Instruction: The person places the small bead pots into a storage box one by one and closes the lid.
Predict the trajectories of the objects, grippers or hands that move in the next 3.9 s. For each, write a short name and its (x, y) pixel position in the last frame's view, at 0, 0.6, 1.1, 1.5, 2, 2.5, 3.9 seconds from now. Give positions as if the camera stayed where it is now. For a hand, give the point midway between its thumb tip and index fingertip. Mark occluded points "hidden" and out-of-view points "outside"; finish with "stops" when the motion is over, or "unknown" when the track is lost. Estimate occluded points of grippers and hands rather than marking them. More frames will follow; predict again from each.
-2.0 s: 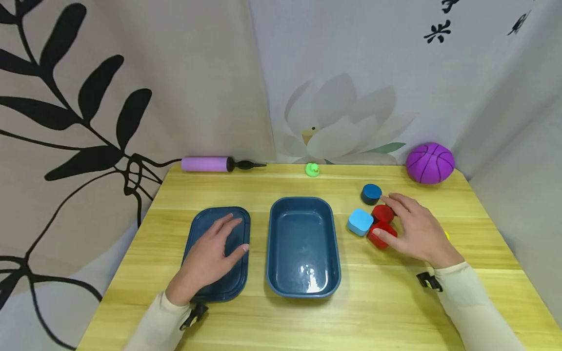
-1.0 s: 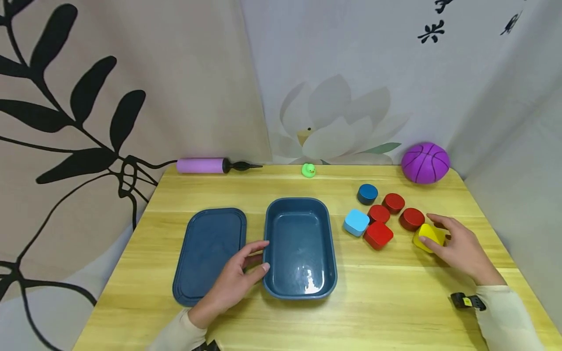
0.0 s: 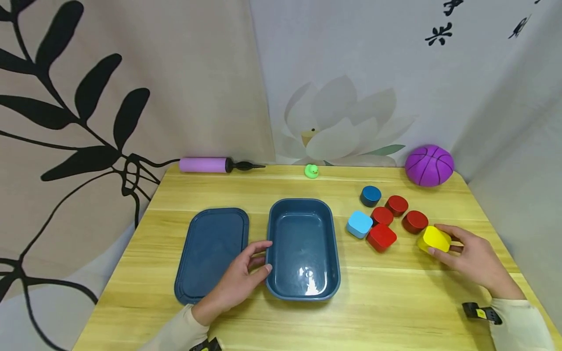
yellow square bead pot: (434, 241) (400, 232) (360, 230) (333, 241) (306, 257) (287, 274) (284, 278)
right hand: (425, 238) (391, 230) (352, 230) (324, 240) (295, 255) (275, 275) (339, 213)

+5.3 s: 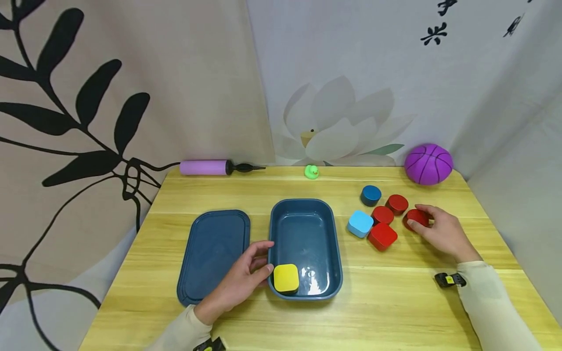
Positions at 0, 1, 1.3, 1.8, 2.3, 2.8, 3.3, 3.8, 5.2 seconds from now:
red round bead pot: (416, 219) (412, 206) (395, 202) (365, 209) (337, 231) (319, 263) (311, 279) stops
right hand: (406, 212) (401, 202) (386, 199) (356, 206) (326, 231) (305, 265) (301, 283) (301, 275) (370, 197)

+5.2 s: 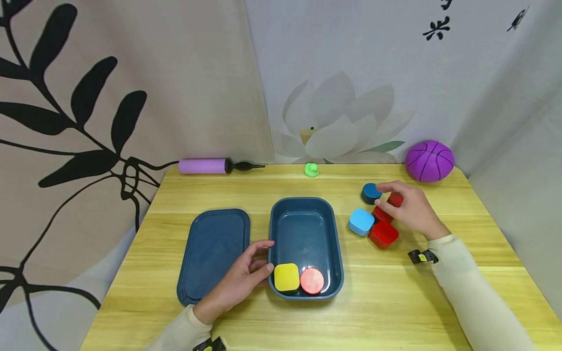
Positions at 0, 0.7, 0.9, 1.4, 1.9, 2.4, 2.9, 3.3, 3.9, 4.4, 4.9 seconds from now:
red round bead pot: (395, 201) (398, 201) (398, 201) (399, 195) (387, 193) (362, 195) (334, 207) (312, 221) (288, 247) (284, 252) (285, 252)
right hand: (370, 196) (386, 196) (387, 198) (389, 194) (376, 192) (352, 194) (322, 207) (300, 223) (276, 251) (272, 255) (275, 250)

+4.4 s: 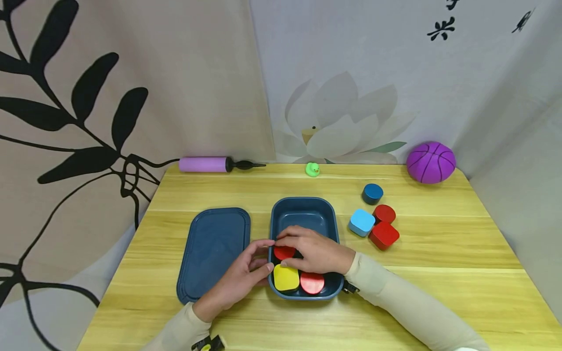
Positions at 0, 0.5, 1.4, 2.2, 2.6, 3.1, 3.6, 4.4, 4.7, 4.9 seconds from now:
blue round bead pot: (372, 193) (372, 193) (372, 193) (372, 193) (373, 193) (374, 193) (374, 188) (354, 198) (342, 205) (334, 211)
right hand: (272, 254) (275, 250) (315, 205) (363, 187) (368, 189) (368, 189) (369, 184) (347, 195) (335, 203) (327, 210)

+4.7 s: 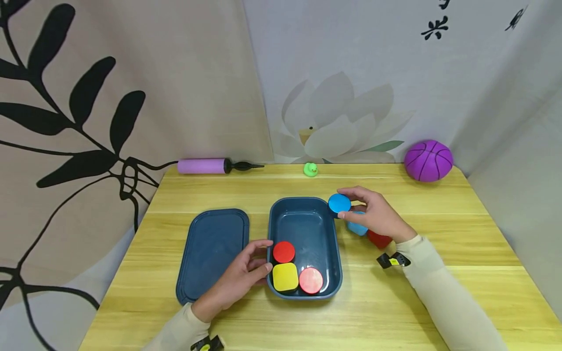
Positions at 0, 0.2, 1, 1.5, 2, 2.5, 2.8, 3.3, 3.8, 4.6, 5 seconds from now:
blue round bead pot: (339, 205) (332, 210) (311, 243) (308, 254) stops
right hand: (333, 203) (325, 210) (302, 244) (298, 255) (301, 247) (311, 231) (324, 222) (353, 205) (378, 205) (379, 212) (382, 209)

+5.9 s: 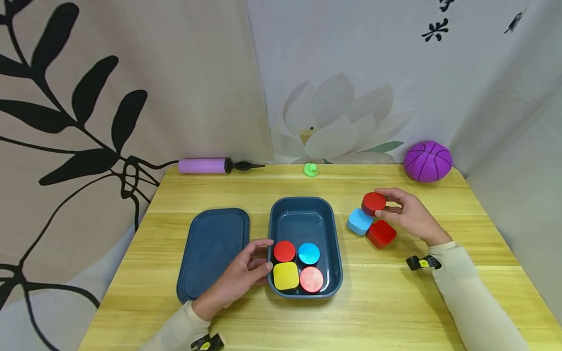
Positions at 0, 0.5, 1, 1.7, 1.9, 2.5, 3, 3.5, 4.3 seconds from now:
red round bead pot: (373, 204) (354, 205) (325, 209) (290, 225) (287, 229) stops
right hand: (369, 202) (349, 204) (319, 208) (285, 225) (282, 230) (283, 228) (289, 222) (318, 208) (375, 211)

